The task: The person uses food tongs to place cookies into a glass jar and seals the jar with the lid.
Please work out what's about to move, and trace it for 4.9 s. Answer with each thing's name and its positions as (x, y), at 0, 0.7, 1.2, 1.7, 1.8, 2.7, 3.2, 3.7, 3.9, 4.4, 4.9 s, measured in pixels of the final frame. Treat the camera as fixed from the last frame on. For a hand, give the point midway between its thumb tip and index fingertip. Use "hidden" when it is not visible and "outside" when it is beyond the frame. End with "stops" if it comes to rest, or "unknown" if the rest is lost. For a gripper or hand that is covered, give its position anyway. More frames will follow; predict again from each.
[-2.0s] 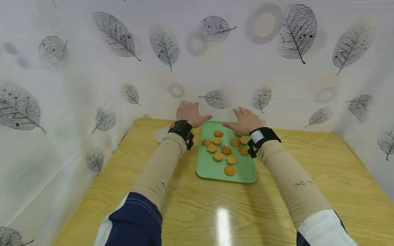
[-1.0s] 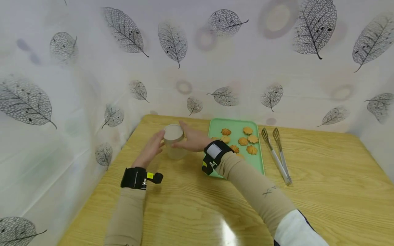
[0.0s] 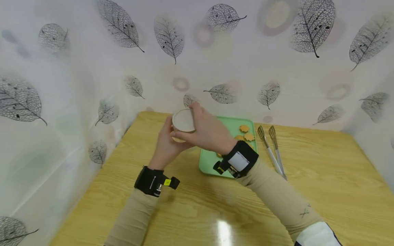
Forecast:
clear glass jar: (183, 134) (237, 188) (237, 195) (239, 198) (239, 198) (237, 196) stops
round beige jar lid: (184, 120) (241, 178) (241, 189) (242, 191) (242, 191) (241, 187) (272, 179) (282, 205) (281, 206) stops
left hand: (189, 128) (246, 184) (246, 196) (246, 201) (246, 201) (246, 199) (242, 196) stops
right hand: (180, 123) (234, 181) (234, 192) (234, 197) (232, 198) (234, 191) (265, 182) (275, 206) (273, 206) (281, 158) (279, 149)

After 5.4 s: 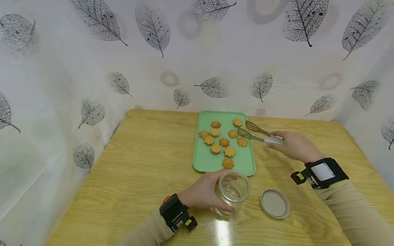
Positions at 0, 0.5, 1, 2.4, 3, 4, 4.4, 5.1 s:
metal food tongs: (268, 138) (261, 137) (261, 141) (273, 191) (268, 162) (249, 159) (258, 158) (280, 176)
golden flower-shaped cookie: (243, 131) (240, 130) (240, 131) (231, 193) stops
golden flower-shaped cookie: (230, 152) (230, 152) (230, 152) (230, 152) (230, 152) (231, 151) (235, 145) (238, 156)
right hand: (268, 138) (261, 138) (269, 144) (282, 191) (276, 164) (255, 161) (267, 161) (290, 177)

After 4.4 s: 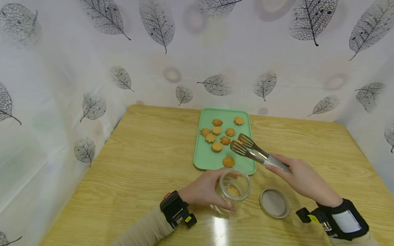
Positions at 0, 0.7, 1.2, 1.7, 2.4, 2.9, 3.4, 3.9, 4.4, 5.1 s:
metal food tongs: (263, 157) (286, 176) (280, 191) (277, 192) (278, 171) (254, 169) (252, 170) (252, 169) (248, 167) (252, 167)
golden flower-shaped cookie: (238, 143) (241, 155) (236, 178) (237, 180) hidden hidden hidden hidden hidden hidden
round ridged golden cookie: (228, 162) (228, 162) (228, 162) (228, 162) (228, 162) (228, 162) (229, 161) (230, 159) (222, 156) (229, 154)
right hand: (269, 160) (293, 178) (287, 192) (285, 193) (284, 172) (259, 172) (256, 172) (257, 172) (252, 169) (257, 168)

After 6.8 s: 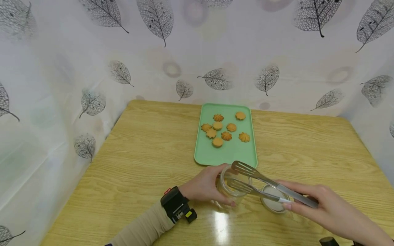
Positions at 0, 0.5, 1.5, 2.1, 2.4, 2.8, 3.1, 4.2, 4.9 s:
metal food tongs: (274, 190) (256, 160) (238, 151) (254, 153) (274, 160) (287, 176) (282, 190) (286, 157) (265, 146)
round golden cookie: (217, 142) (217, 142) (218, 142) (230, 138) (241, 140) (245, 158) (241, 175) (230, 185) hidden
right hand: (280, 191) (258, 161) (242, 154) (259, 157) (280, 164) (294, 179) (291, 191) (290, 160) (268, 148)

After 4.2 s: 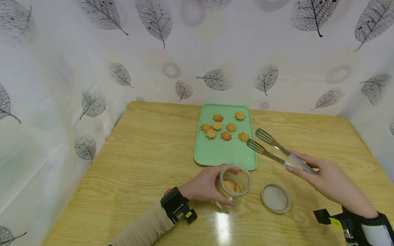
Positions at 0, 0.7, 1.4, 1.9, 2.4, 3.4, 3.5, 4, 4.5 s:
metal food tongs: (285, 156) (265, 146) (257, 157) (258, 160) (275, 162) (278, 188) (278, 188) (281, 175) (256, 147)
golden flower-shaped cookie: (244, 137) (244, 137) (239, 146) (237, 148) (239, 142) (237, 177) (237, 176) (237, 186) (237, 186)
right hand: (290, 160) (268, 148) (261, 158) (262, 161) (281, 164) (285, 189) (285, 189) (286, 175) (259, 150)

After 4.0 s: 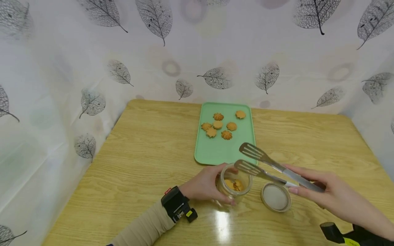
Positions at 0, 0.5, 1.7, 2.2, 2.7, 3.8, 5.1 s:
metal food tongs: (282, 174) (256, 146) (251, 154) (257, 160) (269, 158) (279, 191) (257, 141)
browned flower-shaped cookie: (227, 135) (227, 135) (231, 143) (236, 147) (239, 140) (236, 177) (237, 185)
right hand: (287, 174) (260, 149) (255, 155) (261, 162) (274, 160) (284, 191) (261, 144)

